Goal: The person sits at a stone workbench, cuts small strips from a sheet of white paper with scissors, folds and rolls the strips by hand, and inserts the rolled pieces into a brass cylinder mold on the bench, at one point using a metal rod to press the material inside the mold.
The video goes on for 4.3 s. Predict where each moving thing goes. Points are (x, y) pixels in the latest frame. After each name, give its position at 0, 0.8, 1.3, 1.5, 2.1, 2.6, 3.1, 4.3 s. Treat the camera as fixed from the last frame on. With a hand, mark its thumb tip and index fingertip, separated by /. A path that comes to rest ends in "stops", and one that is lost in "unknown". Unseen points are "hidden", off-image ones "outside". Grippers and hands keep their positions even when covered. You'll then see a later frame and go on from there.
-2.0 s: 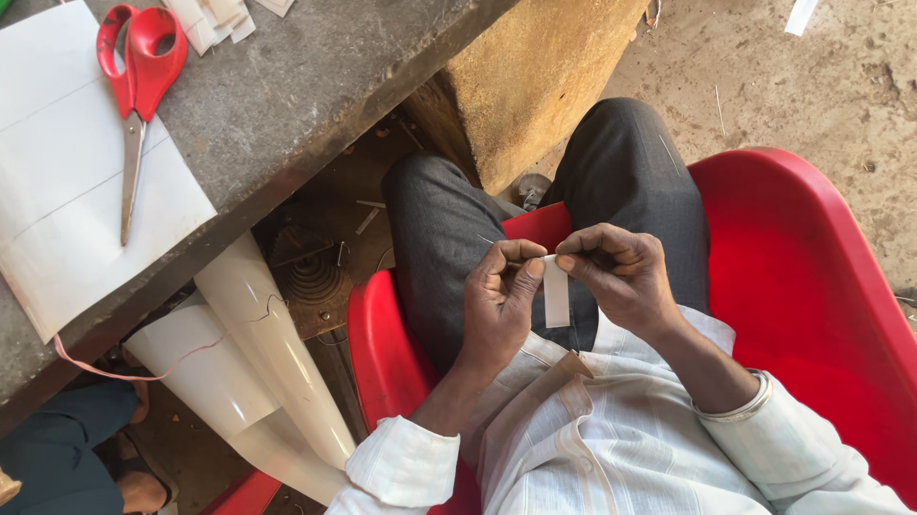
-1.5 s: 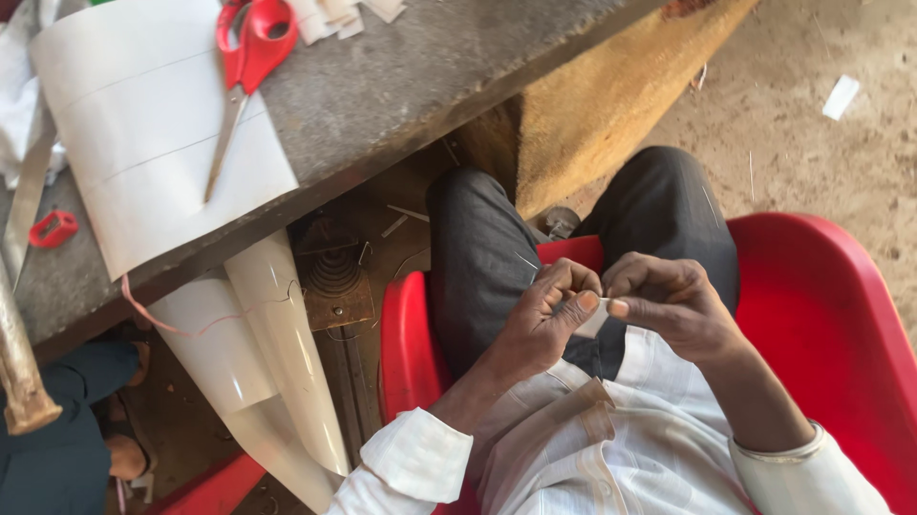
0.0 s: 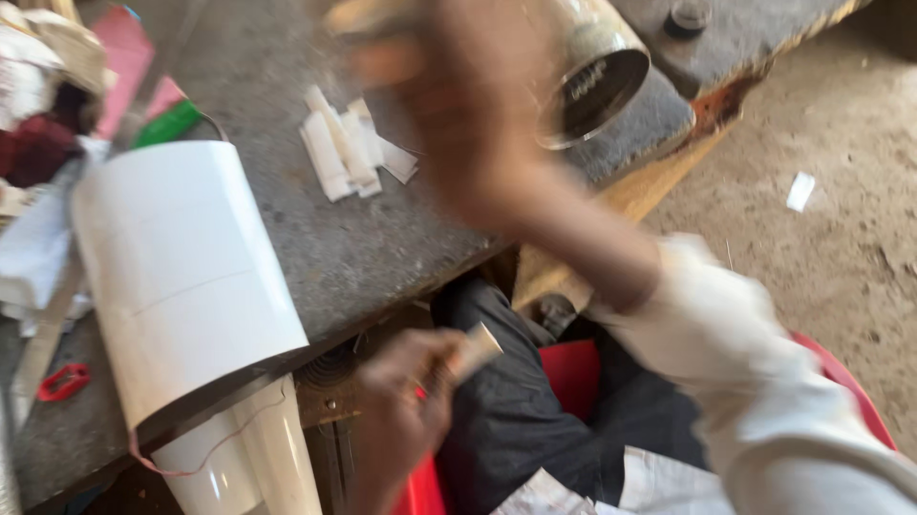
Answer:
red-handled scissors: hidden (673, 201) (649, 202) (646, 200) (645, 202) (640, 194) (638, 186) (669, 207)
small white paper strip: (473, 352) (465, 199) (471, 214) (473, 220) (467, 218) (467, 219) (464, 215) (450, 229)
left hand: (457, 351)/(458, 337) (508, 278)/(506, 203) (502, 261)/(507, 218) (507, 260)/(510, 224) (486, 257)/(485, 219) (487, 255)/(487, 220) (482, 257)/(483, 214) (448, 229)/(432, 222)
right hand: (398, 83)/(400, 18) (552, 196)/(568, 187) (526, 211)/(561, 210) (536, 220)/(557, 220) (532, 218)/(550, 211) (530, 229)/(553, 221) (530, 220)/(550, 209) (540, 209)/(569, 206)

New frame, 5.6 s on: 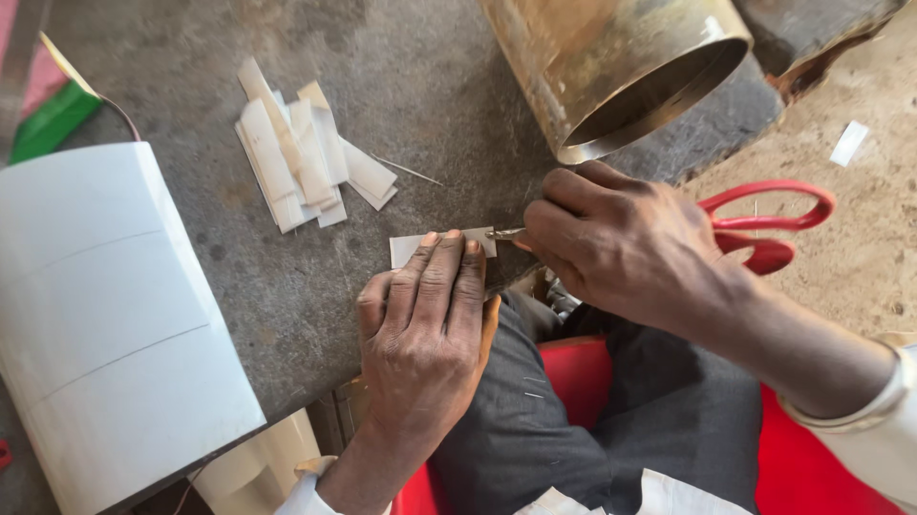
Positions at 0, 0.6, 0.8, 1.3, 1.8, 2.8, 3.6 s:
red-handled scissors: (685, 232) (677, 226) (681, 240) (550, 241) (367, 209) stops
small white paper strip: (443, 245) (439, 247) (440, 249) (455, 364) (488, 407) (632, 382) (615, 145)
left hand: (492, 295)/(471, 249) (490, 294)/(468, 252) (487, 296)/(468, 257) (479, 415)/(480, 402) (475, 421)/(464, 400) (587, 361)/(571, 368) outside
right hand: (524, 245)/(556, 236) (531, 256)/(552, 245) (528, 249)/(549, 243) (384, 282)/(398, 256) (499, 446)/(480, 404) (584, 397)/(600, 361) (587, 108)/(598, 97)

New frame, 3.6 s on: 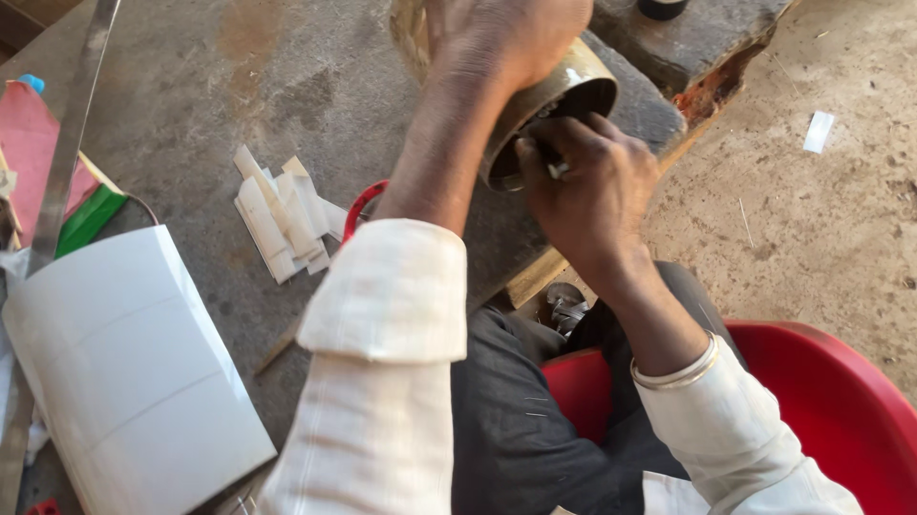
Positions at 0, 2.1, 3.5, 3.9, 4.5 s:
right hand: (525, 142)/(533, 131) (529, 143)/(537, 141) (542, 160)/(538, 150) (536, 149)/(531, 147) (558, 153)/(562, 150)

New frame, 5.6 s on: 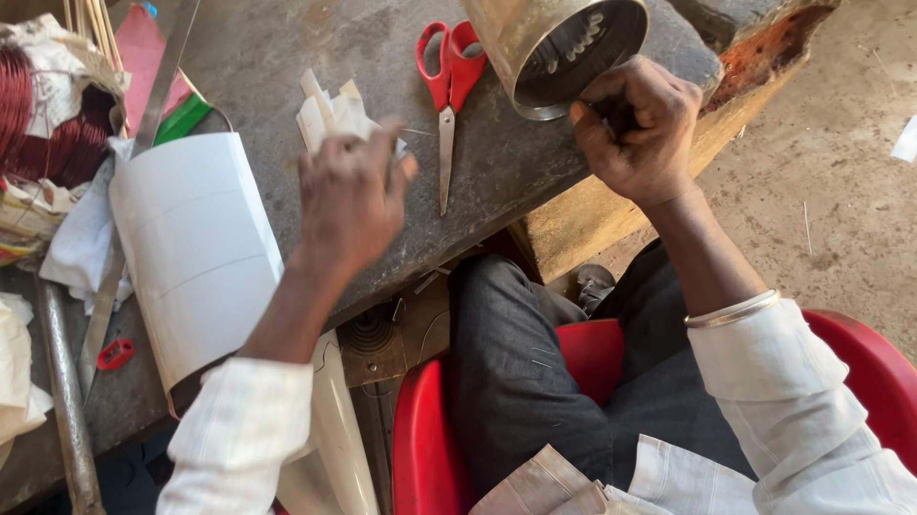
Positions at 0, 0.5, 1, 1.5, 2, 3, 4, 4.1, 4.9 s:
small white paper strip: hidden (421, 250) (561, 406) (579, 430) (585, 437) (581, 421) (563, 368) (577, 381) (581, 419)
left hand: (411, 161)/(398, 124) (432, 296)/(434, 290) (552, 385)/(531, 352) (568, 396)/(566, 388) (563, 398)/(564, 387) (566, 391)/(565, 383) (547, 375)/(531, 350) (573, 402)/(571, 377) (570, 385)/(575, 375)
right hand: (581, 100)/(598, 105) (584, 127)/(599, 140) (577, 404)/(574, 371) (589, 396)/(588, 385) (582, 403)/(580, 386) (580, 392)/(585, 384) (591, 374)/(586, 365) (596, 370)/(592, 357) (582, 389)/(581, 379)

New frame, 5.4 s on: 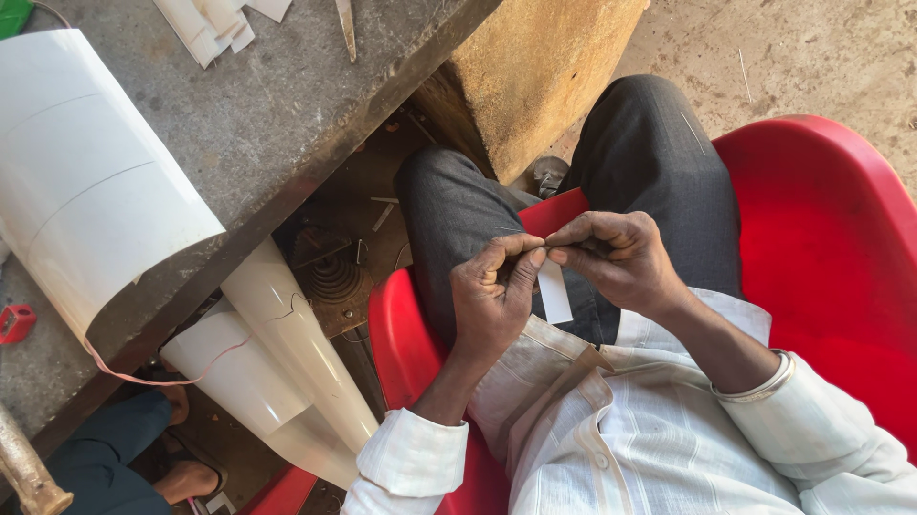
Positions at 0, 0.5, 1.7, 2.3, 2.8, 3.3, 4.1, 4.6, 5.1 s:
red-handled scissors: (345, 17) (345, 17) (345, 17) outside outside outside outside outside outside
small white paper strip: (553, 289) (552, 274) (473, 214) (450, 202) (349, 47) (346, 72) (357, 94) stops
left hand: (541, 252)/(540, 242) (544, 246)/(541, 239) (475, 213)/(475, 210) (440, 206)/(428, 197) (348, 36)/(334, 14) (397, 125)/(390, 59) (404, 140)/(399, 86) (400, 137)/(388, 95) (397, 135)/(387, 94)
right hand: (556, 257)/(553, 248) (557, 245)/(560, 241) (445, 88)/(374, 38) outside outside (421, 38)/(432, 15) (411, 54)/(439, 35) (401, 78)/(440, 60) (407, 85)/(439, 63)

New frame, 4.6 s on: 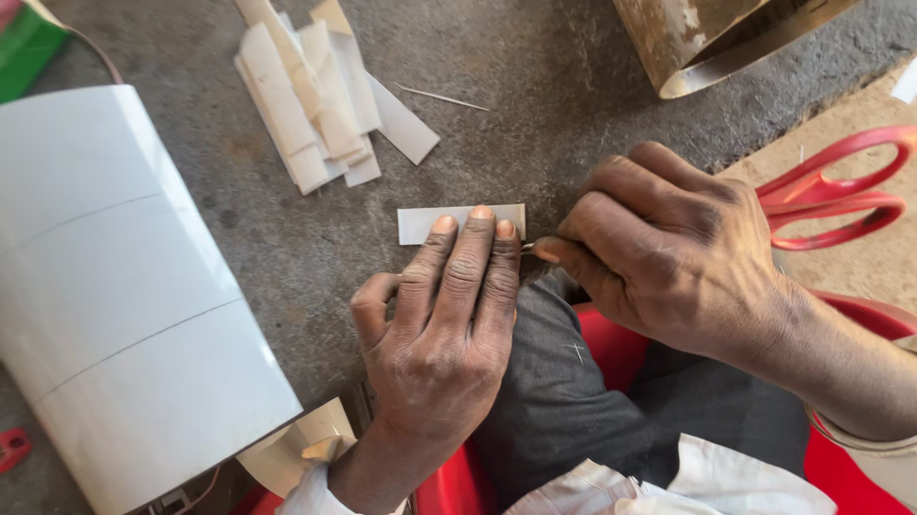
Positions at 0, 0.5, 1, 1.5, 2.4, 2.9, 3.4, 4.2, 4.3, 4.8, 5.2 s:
red-handled scissors: (731, 215) (734, 215) (728, 224) (714, 199) (715, 218) (720, 238) (714, 227) (507, 212) (450, 203) (419, 192) (419, 192)
small white paper strip: (461, 225) (459, 223) (457, 219) (463, 260) (449, 206) (453, 237) (447, 220) (483, 367) (462, 374) (557, 380) (653, 350)
left hand: (504, 279)/(503, 234) (500, 274)/(503, 233) (494, 269)/(498, 230) (435, 308)/(461, 300) (489, 277)/(507, 221) (496, 293)/(513, 248) (486, 271)/(486, 226) (466, 405)/(476, 397) (448, 423)/(443, 418) (526, 386)/(509, 363) (622, 353)/(606, 346)
right hand: (535, 237)/(592, 238) (535, 240)/(585, 233) (533, 198)/(575, 195) (538, 166)/(586, 161) (534, 207)/(575, 200) (536, 243)/(577, 238) (530, 221)/(572, 217) (357, 301)/(367, 272) (315, 299)/(325, 274) (592, 403)/(583, 376) (641, 379)/(634, 346)

